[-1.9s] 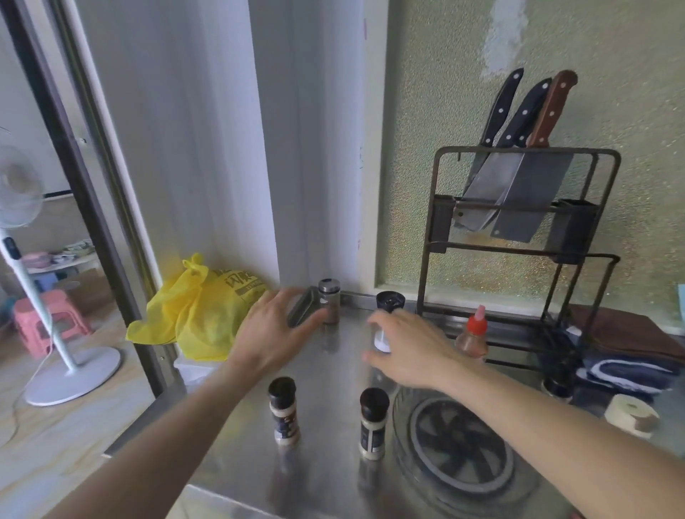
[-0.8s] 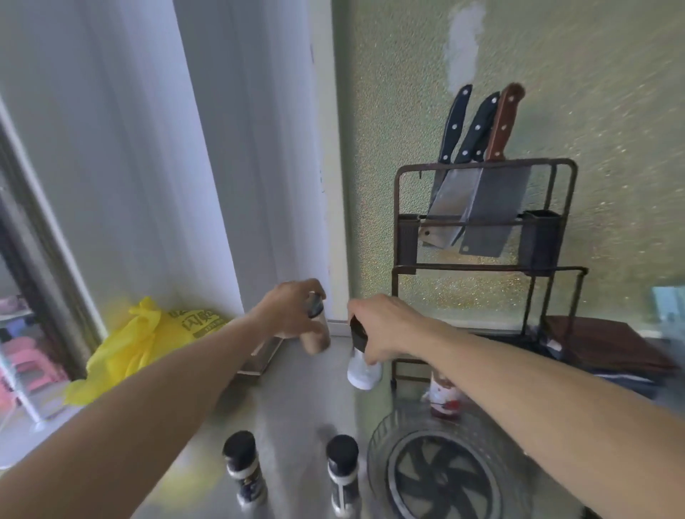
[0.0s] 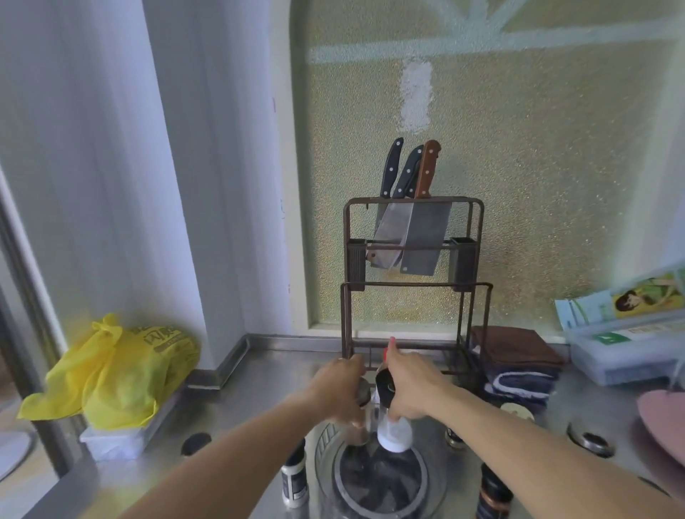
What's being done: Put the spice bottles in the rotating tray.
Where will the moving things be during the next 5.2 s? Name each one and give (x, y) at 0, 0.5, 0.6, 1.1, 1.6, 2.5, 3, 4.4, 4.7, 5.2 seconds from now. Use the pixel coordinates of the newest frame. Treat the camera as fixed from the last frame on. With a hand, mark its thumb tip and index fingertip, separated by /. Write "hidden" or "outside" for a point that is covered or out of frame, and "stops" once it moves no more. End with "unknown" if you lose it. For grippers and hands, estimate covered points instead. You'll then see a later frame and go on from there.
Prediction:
brown spice shaker with metal lid: (356, 415) (362, 409) (362, 409) (370, 406) stops
squeeze bottle with red nozzle: (389, 353) (389, 353) (389, 353) (389, 353) (383, 348) (339, 404) (338, 424) (346, 408) stops
white bottle with beige cap: (516, 415) (516, 415) (516, 415) (516, 415) (516, 415) (484, 400) (427, 442) (430, 450) stops
glass salt shaker with steel lid: (589, 444) (589, 444) (589, 444) (589, 444) (589, 444) (589, 444) (589, 444) (632, 453) outside (520, 460)
black-capped jar of pale spice: hidden (639, 516) (639, 516) (639, 516) (639, 516) (639, 516) (639, 516) outside outside (405, 460)
left hand: (364, 422)/(363, 369) (379, 418)/(364, 369) (390, 403)/(369, 359) (382, 367)/(387, 340) (384, 348)/(378, 331) (344, 383)/(335, 360) (341, 407)/(333, 385) outside/(620, 479) outside/(648, 489) (414, 444)/(397, 396)
right hand: (386, 420)/(391, 341) (389, 415)/(405, 358) (396, 413)/(410, 353) (464, 396)/(455, 359) (461, 420)/(452, 377) (480, 400)/(479, 367) (430, 443)/(433, 387) (598, 454)/(596, 423) (642, 418)/(651, 379) (460, 399)/(476, 358)

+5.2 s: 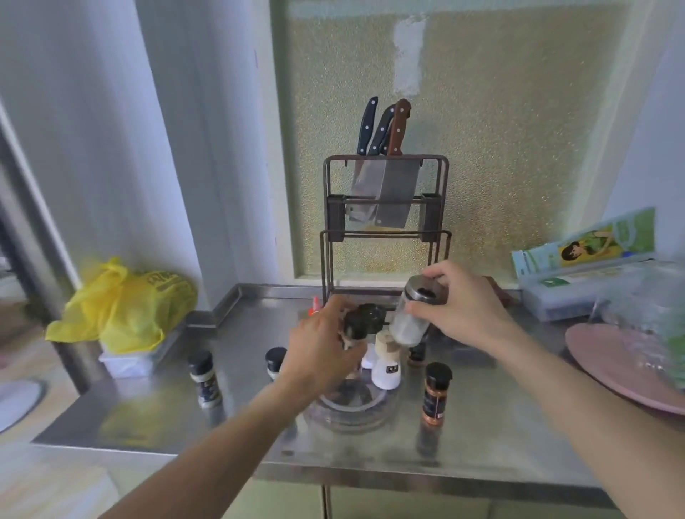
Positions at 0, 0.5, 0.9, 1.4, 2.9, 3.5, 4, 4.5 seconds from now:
glass salt shaker with steel lid: (414, 311) (330, 364) (301, 365) (298, 356) stops
black-capped jar of pale spice: (354, 340) (313, 349) (289, 315) (327, 329) (331, 386) (332, 390) hidden hidden
black-capped jar of orange spice: (435, 394) (435, 394) (435, 394) (435, 394) (358, 373) (347, 384) stops
black-capped spice jar with dark label: (417, 351) (417, 351) (417, 351) (417, 351) (417, 351) (414, 343) (422, 338) (374, 369)
left hand: (367, 341)/(356, 308) (322, 340)/(318, 318) (297, 312)/(293, 289) (335, 320)/(330, 296) (340, 376)/(332, 353) (343, 380)/(342, 350) (348, 381)/(354, 368) (335, 370)/(344, 362)
right hand: (403, 308)/(419, 280) (337, 360)/(344, 328) (311, 366)/(314, 340) (344, 381)/(347, 353) (356, 363)/(362, 345) (419, 336)/(412, 318) (423, 329)/(423, 316) (376, 360)/(372, 342)

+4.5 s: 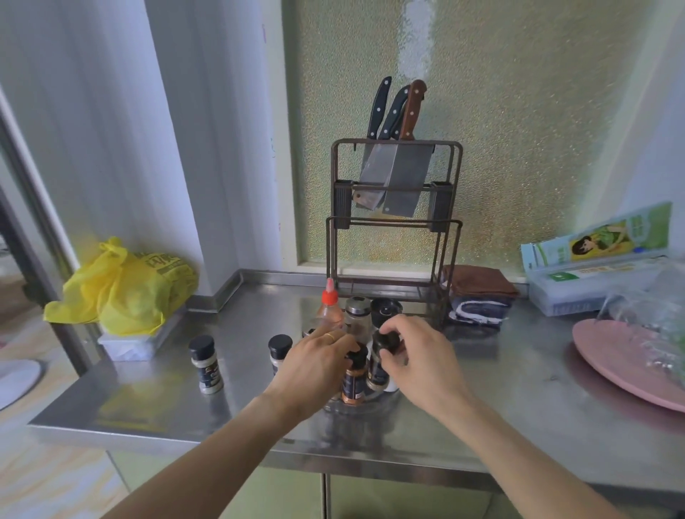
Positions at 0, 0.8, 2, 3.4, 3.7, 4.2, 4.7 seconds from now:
white bottle with beige cap: (382, 348) (382, 348) (382, 348) (382, 348) (385, 352) (336, 322) (272, 269)
glass salt shaker with steel lid: (307, 345) (307, 345) (307, 345) (307, 345) (308, 338) (261, 313) (218, 268)
black-capped jar of pale spice: hidden hidden (324, 368) (324, 368) (325, 368) (295, 345) (237, 297)
black-capped jar of orange spice: (354, 376) (354, 376) (354, 376) (354, 376) (347, 373) (313, 350) (253, 298)
black-capped spice jar with dark label: (382, 360) (368, 367) (368, 367) (368, 367) (369, 373) (327, 347) (265, 288)
black-capped spice jar with picture label: (205, 365) hidden (341, 304) (343, 333) (342, 333) (313, 313) (253, 274)
black-capped jar of pale spice: (279, 355) (279, 355) (361, 312) (366, 336) (365, 336) (337, 317) (272, 275)
clear round rotating tray: (360, 396) (360, 396) (360, 396) (360, 396) (350, 382) (316, 359) (256, 306)
left hand: (341, 360)/(350, 352) (248, 327)/(251, 310) (348, 298)/(354, 278) (315, 372)/(300, 350) (312, 375)/(310, 362) (280, 353)/(284, 339) (227, 311)/(228, 298)
right hand: (384, 351)/(381, 333) (287, 343)/(285, 324) (358, 305)/(357, 283) (411, 372)/(421, 347) (394, 388)/(397, 358) (360, 366)/(360, 341) (290, 307)/(293, 293)

